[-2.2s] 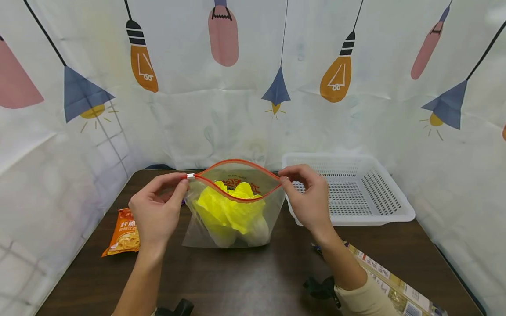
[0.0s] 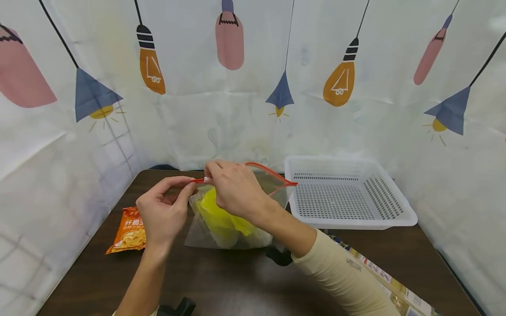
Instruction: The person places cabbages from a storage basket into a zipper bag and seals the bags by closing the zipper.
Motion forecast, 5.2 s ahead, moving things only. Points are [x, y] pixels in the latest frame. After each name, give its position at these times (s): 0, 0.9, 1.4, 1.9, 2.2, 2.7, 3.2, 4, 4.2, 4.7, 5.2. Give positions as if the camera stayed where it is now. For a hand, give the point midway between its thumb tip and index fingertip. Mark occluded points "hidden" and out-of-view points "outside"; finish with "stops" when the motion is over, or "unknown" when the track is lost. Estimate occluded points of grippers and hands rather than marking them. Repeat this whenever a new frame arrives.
left hand: [184, 181] [183, 181] [181, 183] [187, 182] [185, 184] [184, 185] [179, 182] [174, 182] [172, 181] [167, 182] [164, 183]
right hand: [200, 181] [215, 183] [222, 185] [221, 189] [222, 191] [229, 190] [245, 190] [268, 194] [272, 195] [282, 194] [288, 192]

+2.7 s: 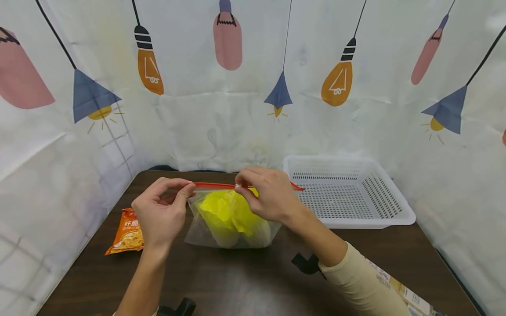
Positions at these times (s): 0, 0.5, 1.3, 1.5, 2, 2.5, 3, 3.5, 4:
clear red-zipper bag with cabbages: [234, 214] [233, 215] [233, 215] [232, 215] [232, 215] [232, 215] [235, 206] [237, 168] [239, 191]
left hand: [183, 185] [177, 183] [173, 182] [170, 182] [166, 182] [163, 183] [167, 173] [180, 150] [185, 201]
right hand: [228, 190] [243, 190] [266, 194] [270, 194] [281, 194] [287, 192] [285, 175] [280, 149] [279, 200]

